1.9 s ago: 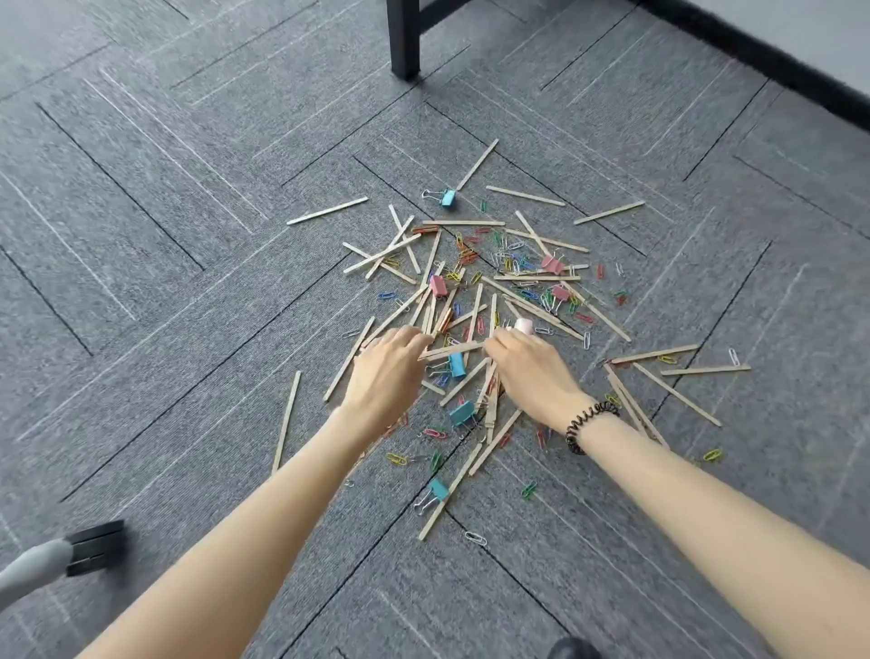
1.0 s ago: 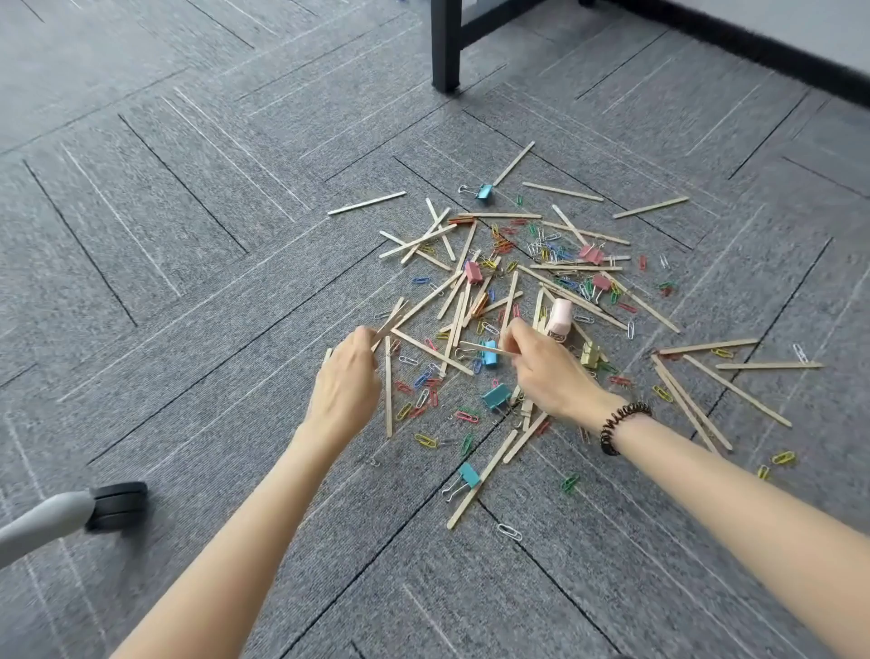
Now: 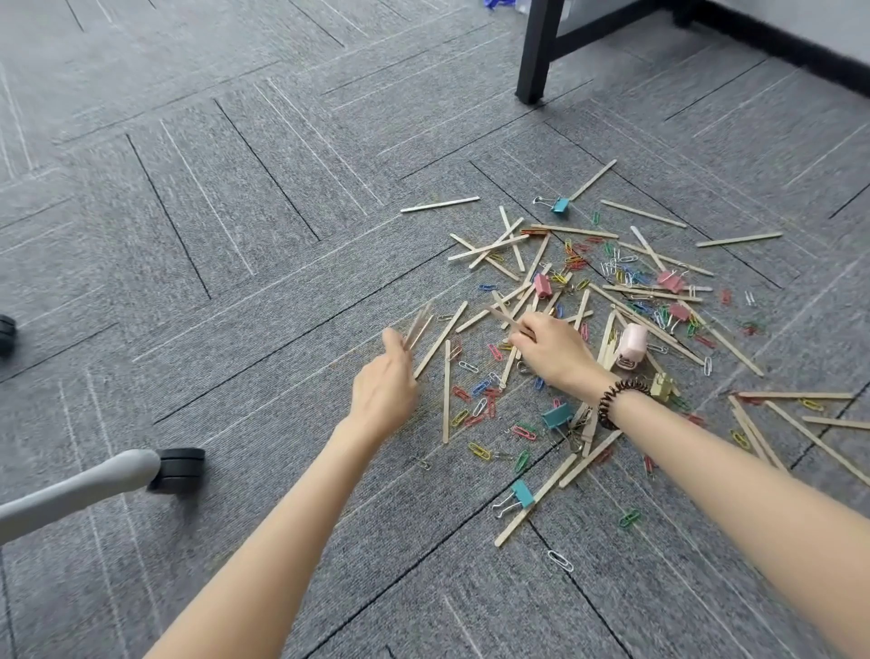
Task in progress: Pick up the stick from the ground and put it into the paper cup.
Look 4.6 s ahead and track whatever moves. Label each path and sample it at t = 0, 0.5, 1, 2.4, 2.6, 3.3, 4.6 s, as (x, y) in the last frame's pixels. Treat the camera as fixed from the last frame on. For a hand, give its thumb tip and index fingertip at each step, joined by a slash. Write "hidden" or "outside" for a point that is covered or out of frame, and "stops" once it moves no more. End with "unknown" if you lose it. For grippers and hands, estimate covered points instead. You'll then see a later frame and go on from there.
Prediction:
bunch of wooden sticks: (415, 332) (433, 314) (436, 317) (450, 346) (460, 326) (521, 280) (550, 306)
bunch of wooden sticks: (511, 319) (494, 285) (499, 276) (531, 319) (564, 295) (591, 291) (618, 298)
left hand: (401, 351)/(401, 353) (445, 335)/(426, 337) (437, 335)/(423, 336) (448, 353)/(439, 366) (451, 343)/(450, 360) (531, 297)/(505, 304) (549, 326)/(527, 320)
right hand: (512, 331)/(516, 344) (501, 309)/(509, 303) (508, 286)/(518, 285) (540, 329)/(546, 352) (563, 309)/(557, 329) (582, 306)/(603, 319) (619, 312)/(610, 320)

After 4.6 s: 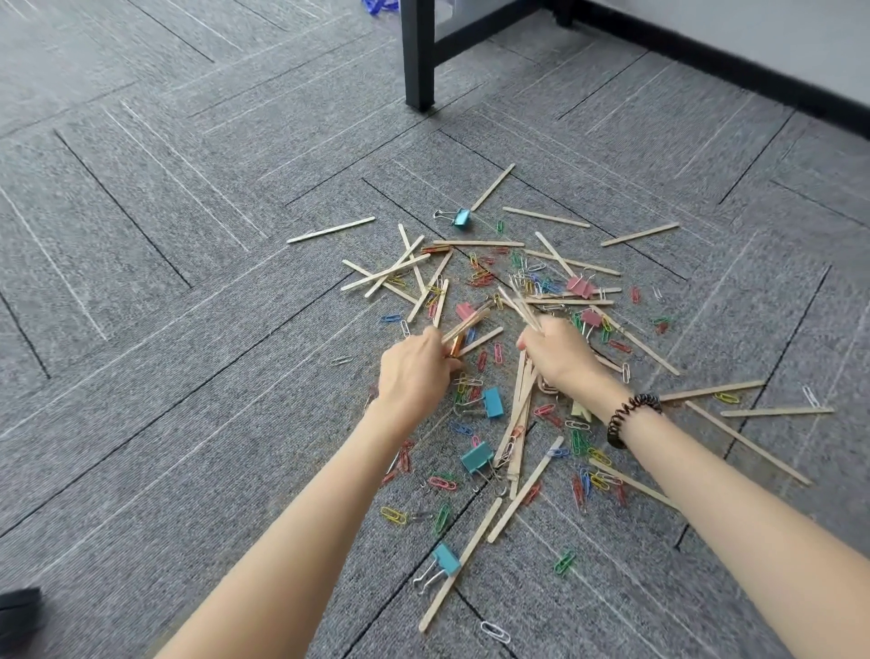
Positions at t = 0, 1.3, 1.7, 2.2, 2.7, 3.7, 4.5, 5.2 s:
bunch of wooden sticks: (458, 332) (437, 408) (499, 514) (487, 489) (459, 407) (446, 303) (476, 315) hidden
bunch of wooden sticks: (525, 315) (537, 369) (566, 412) (557, 436) (556, 411) (553, 304) (560, 325) outside
left hand: (459, 355)/(436, 350) (433, 418)/(430, 428) (500, 522)/(467, 507) (470, 475)/(457, 479) (455, 394)/(448, 414) (435, 318)/(423, 330) (462, 334)/(459, 353) outside
right hand: (528, 330)/(522, 339) (522, 372)/(525, 386) (546, 402)/(548, 368) (536, 456)/(566, 479) (539, 422)/(557, 453) (545, 338)/(555, 328) (569, 341)/(584, 347) outside

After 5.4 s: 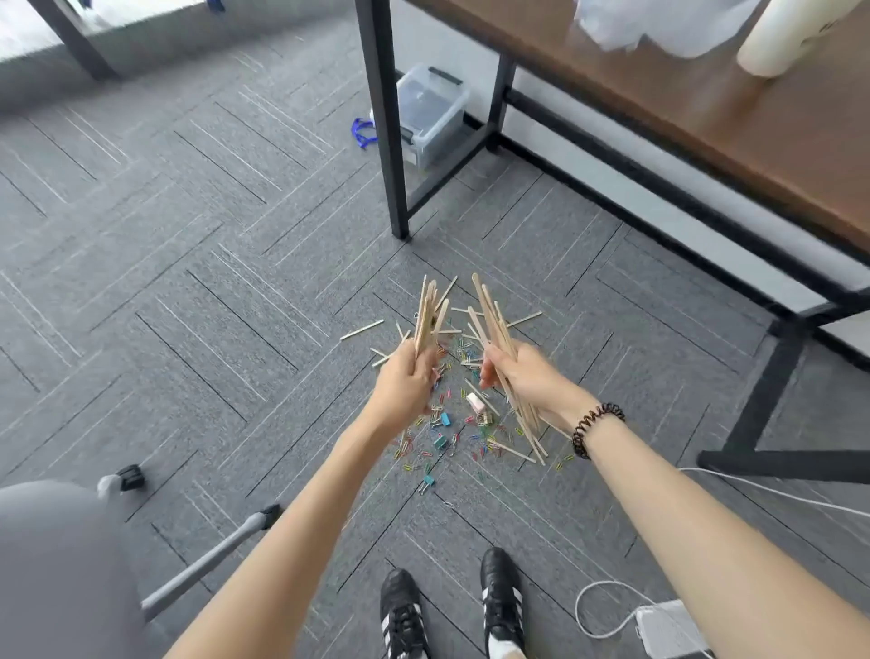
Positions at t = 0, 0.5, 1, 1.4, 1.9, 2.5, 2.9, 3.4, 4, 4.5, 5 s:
bunch of wooden sticks: (427, 322) outside outside outside outside outside outside outside outside hidden hidden
bunch of wooden sticks: (499, 347) (748, 78) outside outside outside outside outside outside outside hidden hidden
left hand: (432, 344)/(434, 365) (603, 80)/(583, 134) outside outside outside outside outside outside (658, 231)/(654, 178) (542, 426)/(545, 396) (510, 441)/(514, 430)
right hand: (485, 349)/(482, 370) (827, 55)/(806, 138) outside outside outside outside outside outside (736, 251)/(720, 205) (589, 446)/(584, 427) (532, 443)/(535, 437)

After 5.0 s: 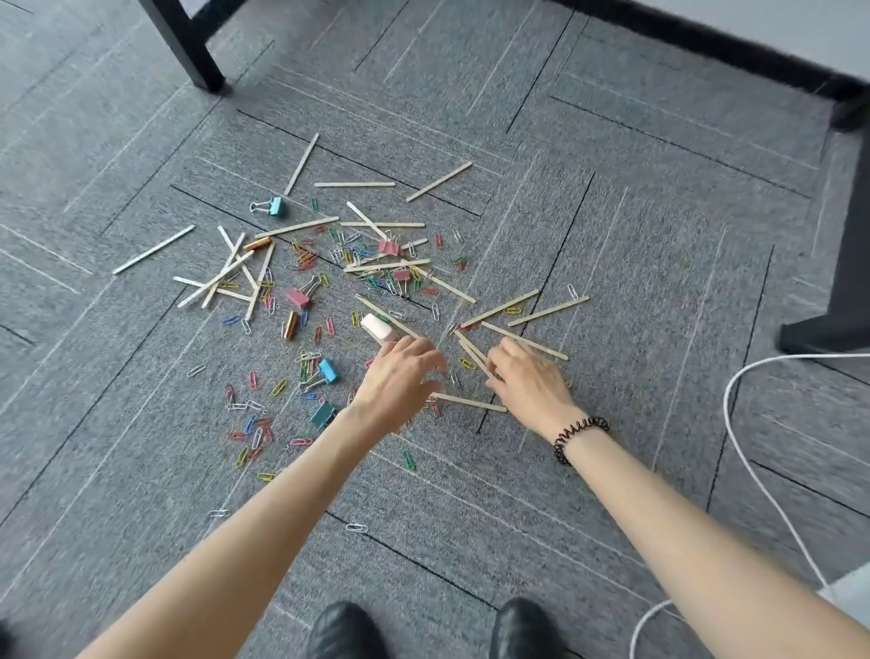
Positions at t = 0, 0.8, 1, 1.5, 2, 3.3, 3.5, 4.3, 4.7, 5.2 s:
bunch of wooden sticks: (466, 401) (467, 365) (444, 333) (420, 321) (449, 302) (421, 258) (393, 255) (380, 240) (373, 228) (362, 234)
bunch of wooden sticks: (476, 355) (497, 333) (507, 320) (517, 324) (519, 309) (473, 276) (454, 262) (442, 259) (427, 221) (391, 206)
left hand: (445, 385)/(449, 364) (448, 361)/(443, 360) (425, 332)/(427, 325) (413, 326)/(413, 319) (442, 306)/(432, 301) (413, 269)/(412, 266) (376, 266)/(378, 258) (370, 243)/(363, 249) (378, 244)/(361, 246) (362, 256)/(353, 252)
right hand: (486, 378)/(491, 367) (501, 345)/(499, 341) (527, 332)/(519, 323) (518, 342)/(527, 339) (530, 322)/(524, 313) (480, 282)/(487, 293) (460, 271)/(463, 279) (450, 272)/(450, 266) (432, 233)/(432, 235) (392, 225)/(394, 221)

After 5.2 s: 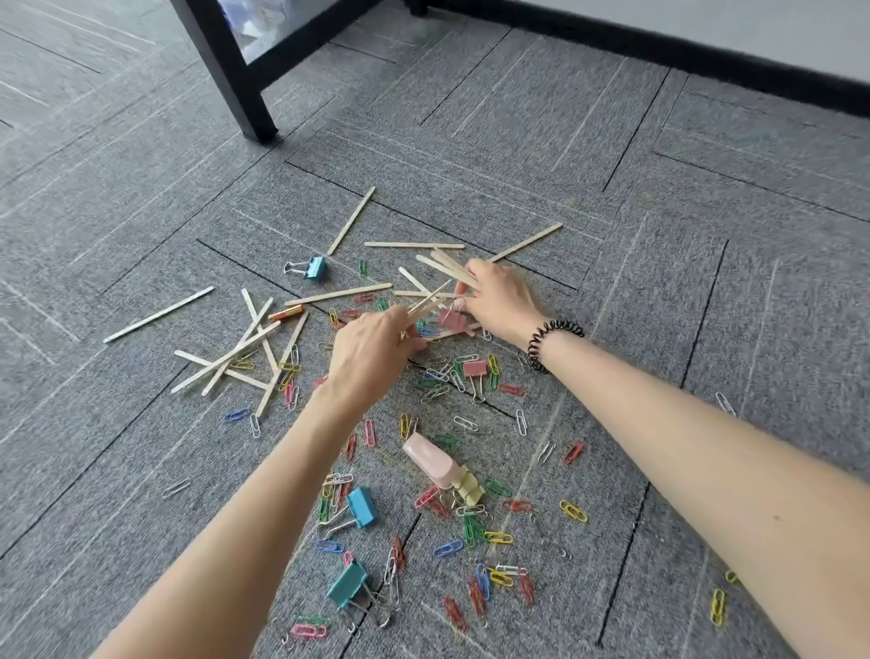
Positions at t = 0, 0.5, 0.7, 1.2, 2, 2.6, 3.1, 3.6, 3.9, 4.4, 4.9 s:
bunch of wooden sticks: (421, 306) (425, 321) (408, 320) (429, 320) (388, 267) (435, 222) (416, 206) (355, 241) (348, 269) (349, 279) (238, 300)
bunch of wooden sticks: (457, 272) (465, 281) (467, 284) (509, 270) (494, 253) (500, 237) (508, 227) (406, 241) (401, 252) (413, 260) (328, 272)
left hand: (419, 335)/(406, 329) (415, 328)/(399, 327) (395, 330)/(382, 334) (434, 340)/(417, 341) (374, 302)/(381, 307) (430, 255)/(415, 223) (440, 217)/(443, 227) (346, 256)/(339, 282) (332, 284)/(328, 283) (328, 289)/(324, 295) (234, 323)/(224, 334)
right hand: (458, 295)/(461, 291) (482, 298)/(485, 302) (481, 300)/(487, 301) (509, 284)/(521, 309) (498, 262)/(503, 276) (504, 255)/(515, 256) (508, 243)/(514, 240) (434, 255)/(428, 239) (430, 248)/(428, 252) (429, 274)/(432, 269) (333, 289)/(353, 307)

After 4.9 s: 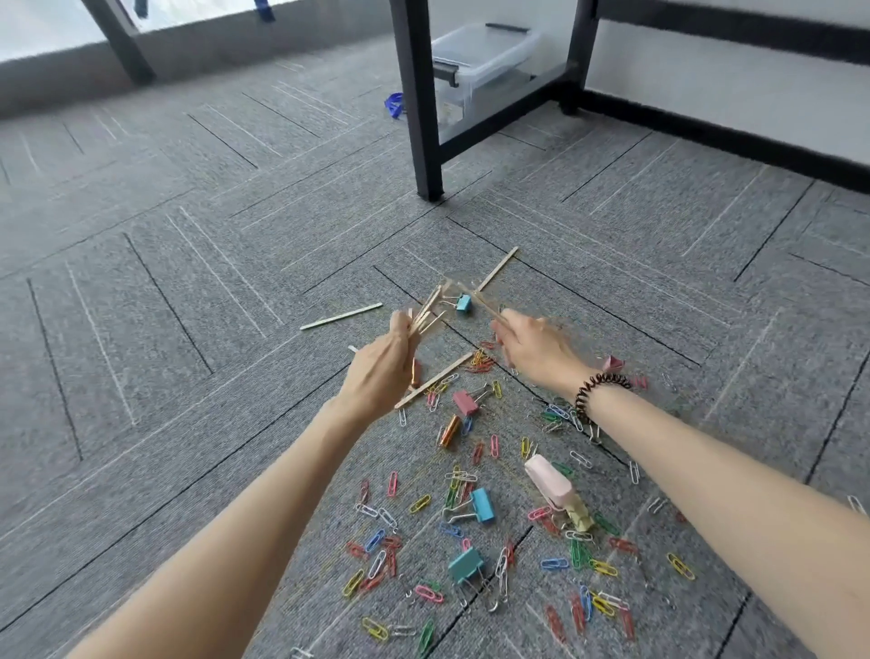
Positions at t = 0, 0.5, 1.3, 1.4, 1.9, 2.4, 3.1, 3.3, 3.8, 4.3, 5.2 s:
bunch of wooden sticks: (424, 317) (363, 355) (373, 345) (362, 343) (346, 338) (369, 338) (365, 302) (362, 302) (362, 301) (419, 314) hidden
bunch of wooden sticks: (489, 308) (410, 347) (416, 313) (410, 313) (403, 319) (438, 310) (468, 267) (466, 272) (468, 286) (501, 294) hidden
left hand: (418, 333)/(408, 339) (367, 365)/(351, 364) (368, 361)/(354, 366) (358, 357)/(345, 366) (336, 348)/(331, 368) (382, 356)/(361, 367) (349, 310)/(347, 306) (340, 315)/(339, 298) (348, 310)/(341, 313) (412, 325)/(403, 340) unknown
right hand: (491, 322)/(501, 340) (421, 371)/(428, 364) (422, 322)/(436, 341) (416, 323)/(423, 337) (408, 344)/(418, 350) (439, 332)/(445, 335) (471, 280)/(483, 284) (480, 284)/(485, 282) (482, 293)/(491, 292) (495, 306)/(500, 319) unknown

